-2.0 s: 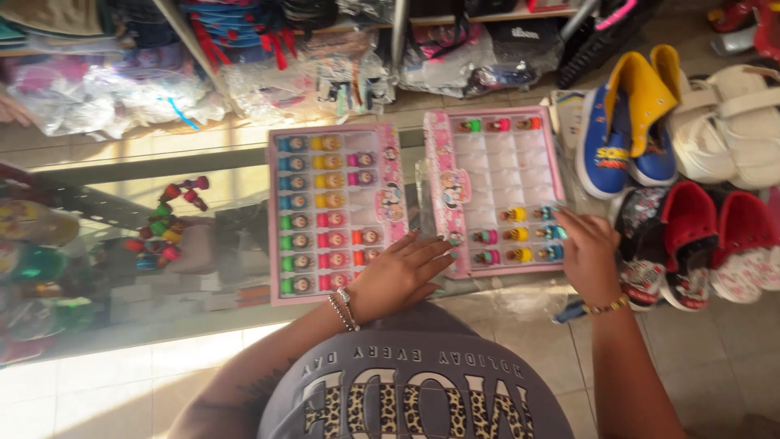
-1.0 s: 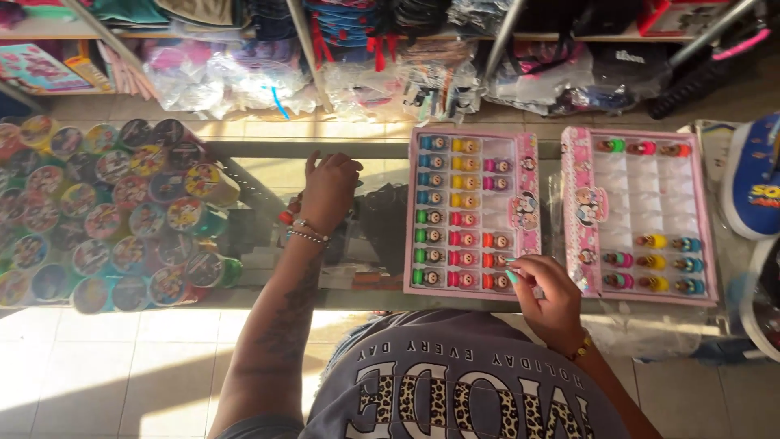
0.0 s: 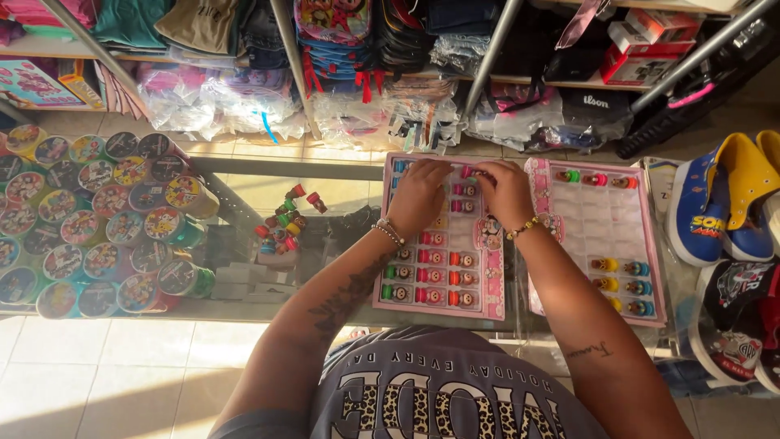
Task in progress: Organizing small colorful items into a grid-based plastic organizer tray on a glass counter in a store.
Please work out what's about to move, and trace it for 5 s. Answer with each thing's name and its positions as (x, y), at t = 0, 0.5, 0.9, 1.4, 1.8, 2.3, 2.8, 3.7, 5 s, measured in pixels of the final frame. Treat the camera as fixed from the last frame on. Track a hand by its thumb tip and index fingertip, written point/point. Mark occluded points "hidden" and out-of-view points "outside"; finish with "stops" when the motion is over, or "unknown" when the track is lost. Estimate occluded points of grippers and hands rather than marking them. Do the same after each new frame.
pink toy stamp with brown figure: (317, 202) (317, 202) (317, 202) (322, 203) (326, 203) (395, 222) (498, 294) (633, 202) (592, 190)
left hand: (443, 186)/(454, 170) (467, 206)/(455, 176) (446, 183)/(449, 162) (312, 208)/(320, 212) (316, 212)/(333, 201) (388, 236)/(396, 210) (505, 301)/(512, 271) (560, 309)/(578, 283) (539, 308)/(559, 295)
right hand: (475, 177)/(473, 167) (467, 173)/(463, 166) (499, 167)/(492, 160) (501, 283)/(497, 274) (488, 280)/(482, 274) (485, 287)/(482, 278) (509, 296)/(507, 270) (630, 214)/(638, 198) (601, 201)/(596, 193)

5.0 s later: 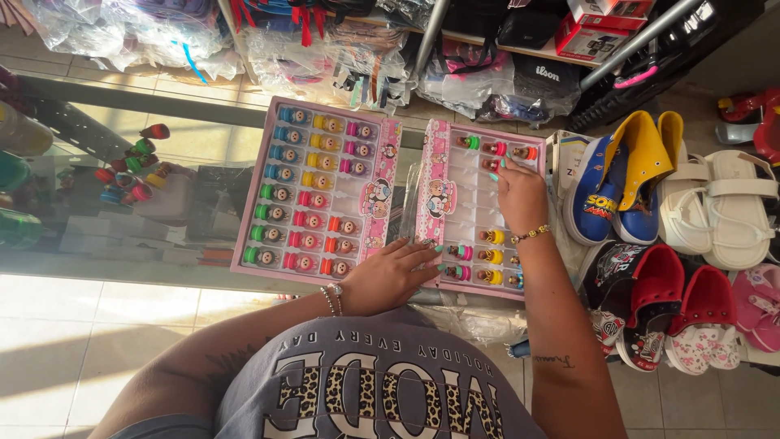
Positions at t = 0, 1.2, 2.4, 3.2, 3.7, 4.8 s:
yellow toy stamp with brown figure: (156, 178) (156, 178) (156, 178) (221, 213) (356, 275) (523, 221)
left hand: (417, 284)/(437, 272) (416, 296)/(440, 276) (84, 248)/(80, 228) (213, 226)/(206, 212) (319, 300)/(326, 284) (296, 266)/(301, 250)
right hand: (502, 177)/(498, 168) (514, 183)/(498, 173) (512, 189)/(506, 160) (320, 278)/(322, 260) (351, 282)/(363, 248) (524, 229)/(542, 204)

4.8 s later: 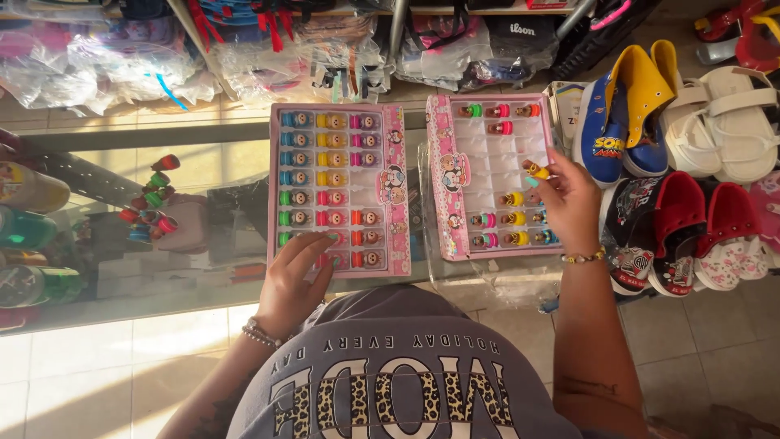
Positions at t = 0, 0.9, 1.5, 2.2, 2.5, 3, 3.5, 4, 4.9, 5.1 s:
yellow toy stamp with brown figure: (536, 171) (503, 187) stops
pink toy stamp with brown figure: (163, 227) (163, 227) (163, 227) (163, 227) (169, 240) (234, 248) (305, 257) (385, 231) (496, 150) (493, 154)
left hand: (331, 257)/(334, 241) (315, 255)/(314, 235) (225, 236)/(224, 216) (144, 245)/(135, 230) (153, 253)/(153, 246) (218, 255)/(220, 251) (282, 229)/(301, 220) (314, 241)/(325, 215) (236, 221)/(233, 207) (236, 222)/(235, 207)
right hand: (539, 179)/(552, 150) (516, 187)/(508, 178) (526, 210)/(518, 200) (491, 202)/(486, 189) (363, 226)/(356, 218) (255, 280)/(244, 261) (292, 265)/(291, 241) (390, 222)/(383, 208) (503, 145)/(509, 141) (503, 150)/(506, 149)

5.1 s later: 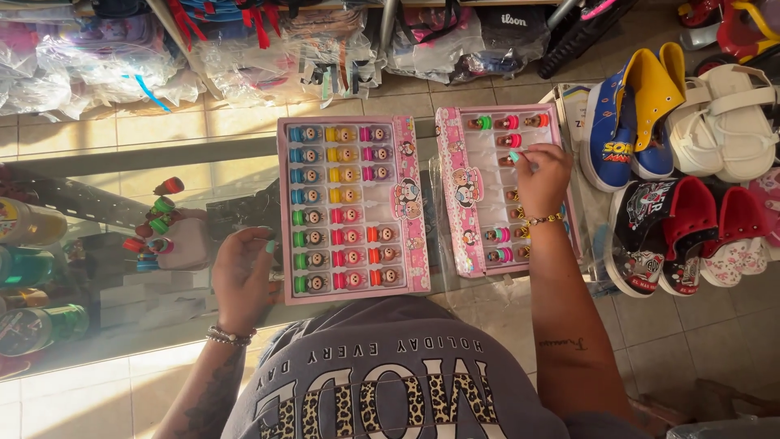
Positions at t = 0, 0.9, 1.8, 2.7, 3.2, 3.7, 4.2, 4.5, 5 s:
sparsely filled pink organizer tray: (503, 189) (503, 189) (503, 189) (503, 189) (503, 189) (503, 189) (503, 189) (503, 189) (519, 187)
left hand: (261, 247)/(258, 231) (266, 250)/(264, 234) (269, 253)/(266, 235) (273, 259)/(274, 240) (273, 260)/(276, 241) (273, 261)/(275, 243) (273, 252)/(275, 236) (396, 209)/(407, 197) (518, 166)/(524, 152)
right hand: (520, 156)/(523, 156) (526, 152)/(532, 147) (520, 155)/(526, 153) (524, 149)/(529, 161) (528, 145)/(538, 152) (526, 149)/(536, 154) (570, 159)/(570, 158) (586, 165)/(574, 159) (550, 172)/(555, 170)

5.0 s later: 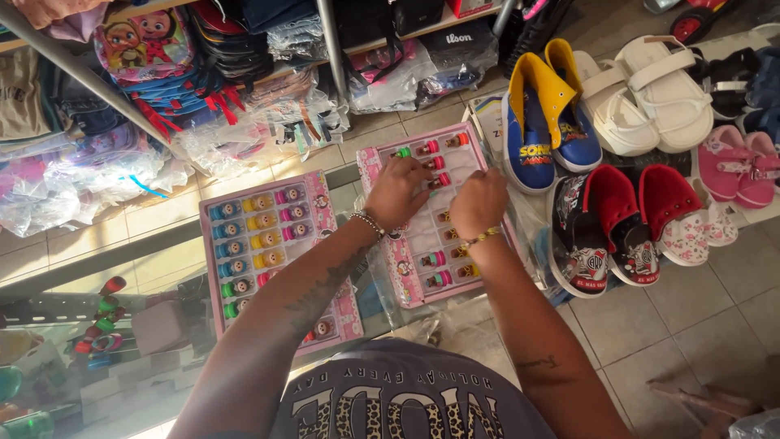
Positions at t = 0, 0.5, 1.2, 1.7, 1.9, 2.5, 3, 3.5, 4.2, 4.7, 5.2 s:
left hand: (430, 192)/(431, 179) (434, 189)/(431, 181) (437, 183)/(431, 180) (433, 180)/(430, 177) (433, 181)/(429, 177) (431, 185)/(428, 179) (434, 184)/(439, 171) (440, 179)/(442, 174) (442, 180)/(450, 177) (441, 181)/(449, 183) (440, 188)/(449, 185)
right hand: (469, 189)/(475, 185) (475, 186)/(479, 181) (482, 165)/(485, 169) (461, 171)/(471, 159) (450, 176)/(467, 159) (445, 176)/(469, 157) (461, 165)/(466, 157) (462, 172)/(464, 158) (462, 172)/(464, 161) (470, 171)/(470, 158) (480, 182)/(480, 158)

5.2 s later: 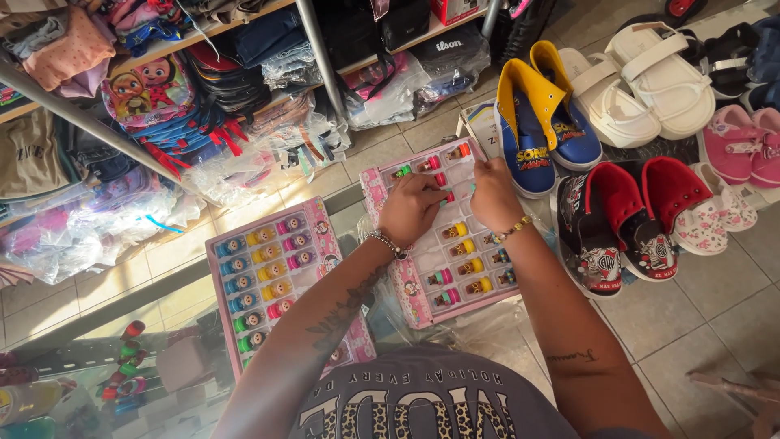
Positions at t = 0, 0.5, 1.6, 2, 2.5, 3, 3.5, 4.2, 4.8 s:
orange-red toy stamp with brown figure: (133, 329) (133, 329) (133, 329) (135, 333) (224, 335) (335, 338) (397, 317) (474, 169) (464, 176)
left hand: (439, 200)/(448, 196) (438, 201)/(446, 195) outside/(85, 438) (128, 368)/(122, 350) (128, 314)/(133, 303) (328, 367)/(324, 322) (253, 345)/(252, 312) (219, 360)/(215, 343) (226, 358)/(220, 343)
right hand: (479, 189)/(478, 165) (493, 183)/(482, 174) (337, 386)/(317, 355) (344, 378)/(321, 352) (341, 387)/(333, 374) (329, 378)/(338, 321) (396, 328)/(381, 304) (477, 171)/(469, 160) (469, 177)/(462, 169)

